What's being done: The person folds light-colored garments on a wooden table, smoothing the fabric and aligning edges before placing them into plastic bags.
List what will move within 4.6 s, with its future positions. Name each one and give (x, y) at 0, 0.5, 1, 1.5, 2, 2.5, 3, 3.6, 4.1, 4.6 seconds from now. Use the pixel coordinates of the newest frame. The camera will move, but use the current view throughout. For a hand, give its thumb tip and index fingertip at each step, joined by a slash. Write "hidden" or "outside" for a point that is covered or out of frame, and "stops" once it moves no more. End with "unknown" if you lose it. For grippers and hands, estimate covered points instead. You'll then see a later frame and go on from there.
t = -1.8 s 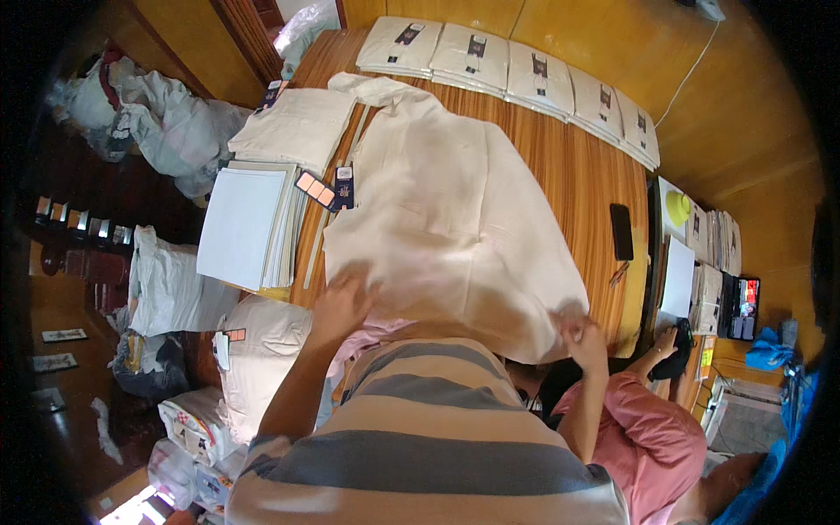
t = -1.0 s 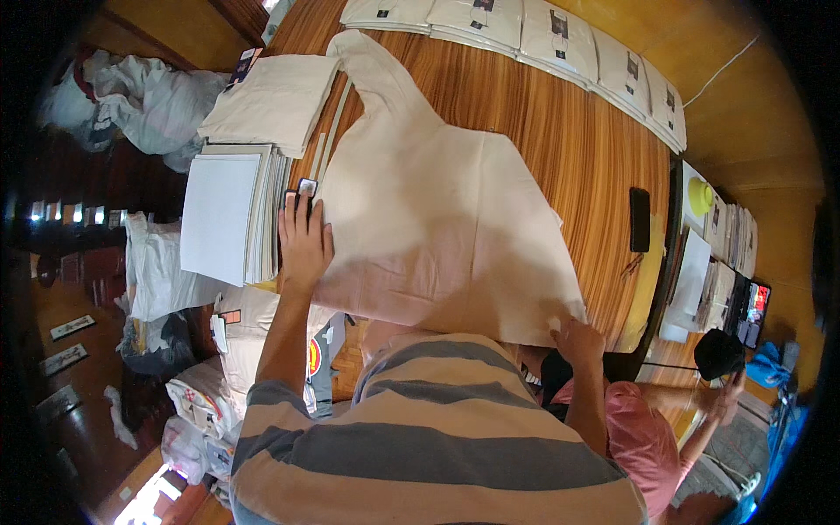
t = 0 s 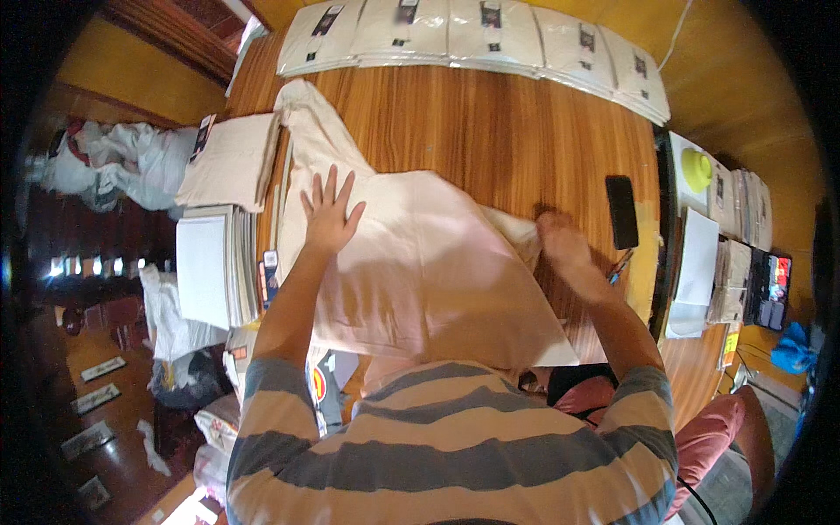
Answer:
cream long-sleeved shirt: (427, 262) (451, 252) (449, 225) (409, 246) (358, 262) (358, 262) (358, 262) (425, 246) (428, 256) (428, 256)
cardboard insert sheet: (202, 269) (202, 269) (202, 269) (202, 269) (204, 274) (214, 261) (332, 323) (514, 267) (447, 262) (526, 243)
left hand: (361, 205)/(351, 173) (390, 193)/(382, 155) (364, 232)/(355, 196) (329, 305)/(310, 270) (319, 361)/(292, 341) (281, 362)/(271, 343) (285, 341)/(292, 316) (332, 251)/(324, 216) (313, 306)/(303, 281) (407, 278)/(403, 237)
right hand: (544, 234)/(550, 227) (539, 189)/(571, 168) (545, 219)/(566, 190) (557, 302)/(576, 275) (208, 312)/(194, 283) (229, 312)/(222, 294) (394, 335)/(391, 314) (558, 278)/(561, 266) (495, 276)/(497, 265) (562, 267)/(567, 259)

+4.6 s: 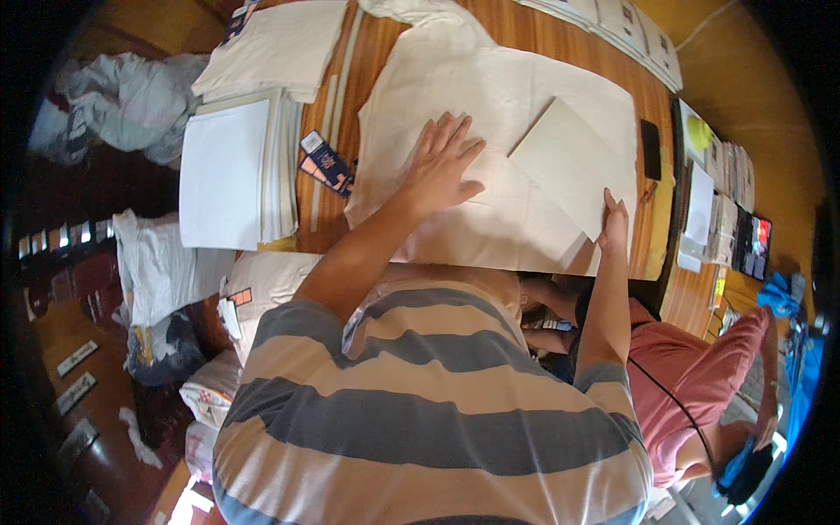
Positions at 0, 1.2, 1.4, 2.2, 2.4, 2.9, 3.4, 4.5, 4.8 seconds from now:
cream long-sleeved shirt: (499, 157) (499, 157) (499, 157) (499, 157) (499, 157) (499, 157) (499, 157) (503, 152) (505, 139)
cardboard insert sheet: (572, 167) (434, 171) (427, 173) (420, 174) (420, 174) (420, 174) (420, 174) hidden hidden
left hand: (480, 183)/(481, 140) (347, 191)/(357, 136) (349, 190)/(357, 137) (353, 201)/(368, 133) (349, 201)/(366, 133) (351, 190)/(373, 127) (374, 265)/(361, 250) (452, 144)/(452, 123) (479, 147)/(480, 125)
right hand: (605, 190)/(604, 186) (482, 166)/(481, 163) (472, 168)/(472, 163) (547, 149)/(566, 129) (548, 148)/(568, 129) (554, 147)/(575, 130) (613, 296)/(606, 291) (560, 191)/(562, 185) (486, 140)/(490, 133)

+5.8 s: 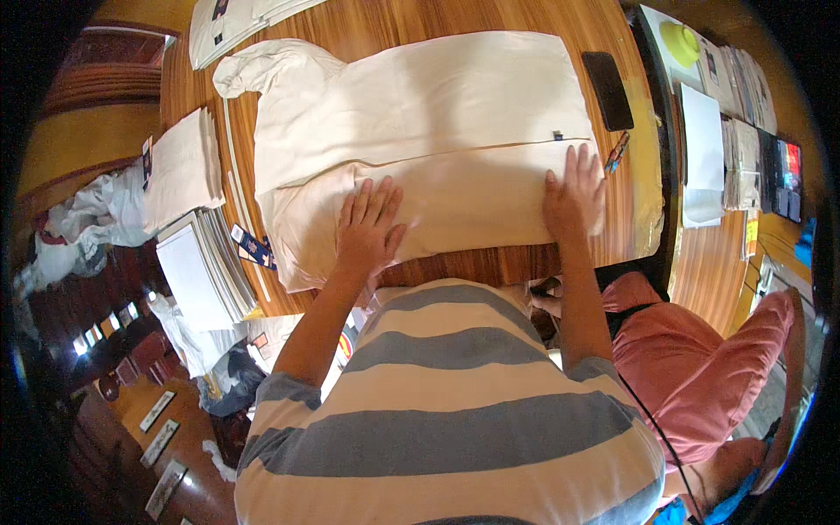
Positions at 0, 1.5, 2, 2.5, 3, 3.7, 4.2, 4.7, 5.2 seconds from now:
cream long-sleeved shirt: (427, 155) (442, 152) (449, 142) (433, 143) (435, 139) (415, 165) (416, 167) (431, 154) (425, 162)
left hand: (400, 225)/(399, 190) (548, 130)/(545, 128) (549, 184)/(563, 158) (545, 196)/(558, 155) (549, 198)/(565, 158) (304, 272)/(282, 251) (310, 265)/(292, 240) (298, 264)/(287, 242) (301, 235)/(285, 205)
right hand: (552, 169)/(573, 144) (575, 205)/(572, 199) (587, 186)/(591, 189) (562, 152)/(574, 155) (593, 101)/(610, 90) (394, 262)/(376, 239) (353, 110)/(355, 102) (565, 192)/(593, 171) (415, 28)/(439, 39)

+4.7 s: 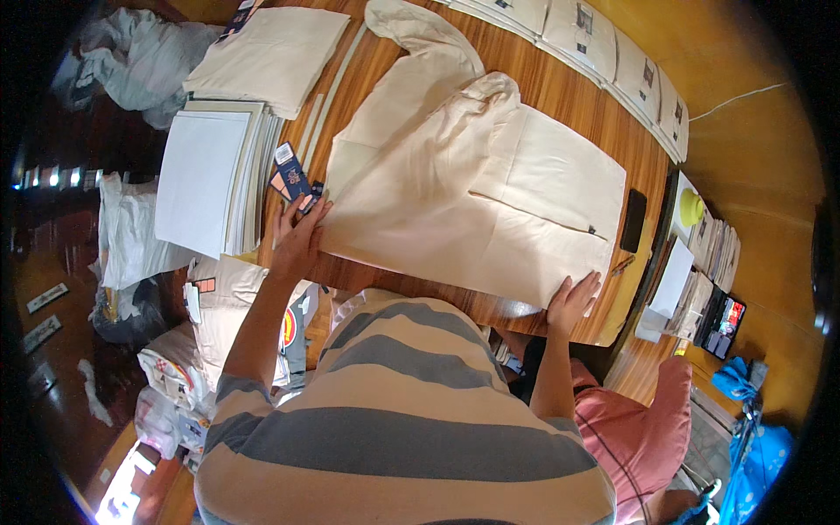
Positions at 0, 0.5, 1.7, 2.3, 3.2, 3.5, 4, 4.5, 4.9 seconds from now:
cream long-sleeved shirt: (479, 197) (480, 194) (483, 209) (467, 207) (464, 214) (469, 245) (474, 254) (465, 250) (486, 253)
left hand: (318, 227)/(324, 199) (343, 201)/(349, 163) (327, 228)/(351, 174) (302, 226)/(322, 198) (398, 103)/(369, 108) (324, 181)/(316, 185) (408, 240)/(414, 222) (420, 276)/(432, 259) (450, 293)/(477, 230)
right hand: (570, 276)/(594, 270) (551, 104)/(553, 120) (553, 271)/(558, 257) (551, 300)/(575, 277) (599, 204)/(604, 195) (615, 283)/(615, 276) (585, 301)/(586, 288) (587, 317)/(586, 309) (569, 276)/(590, 259)

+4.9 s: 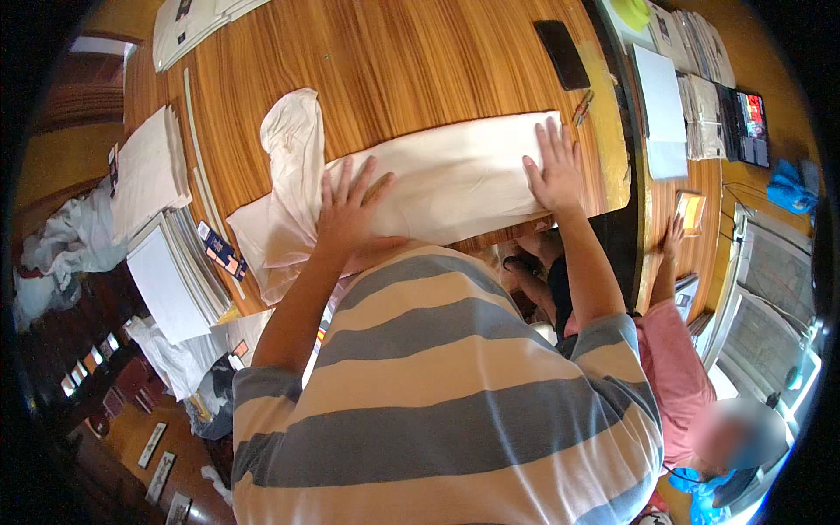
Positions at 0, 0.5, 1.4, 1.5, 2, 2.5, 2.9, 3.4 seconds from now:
cream long-sleeved shirt: (413, 188) (400, 191) (321, 223) (327, 224) (382, 194) (386, 194) (393, 190) (392, 152)
left hand: (403, 245)/(388, 173) (390, 233)/(381, 173) (323, 267)/(314, 207) (323, 271)/(314, 237) (291, 209)/(287, 204) (285, 206)/(269, 186) (327, 216)/(301, 185) (317, 157)/(310, 118)
right hand: (527, 155)/(539, 124) (538, 146)/(552, 126) (324, 252)/(330, 231) (373, 229)/(382, 217) (474, 135)/(489, 150) (444, 156)/(464, 132) (450, 156)/(456, 125) (523, 177)/(552, 148)

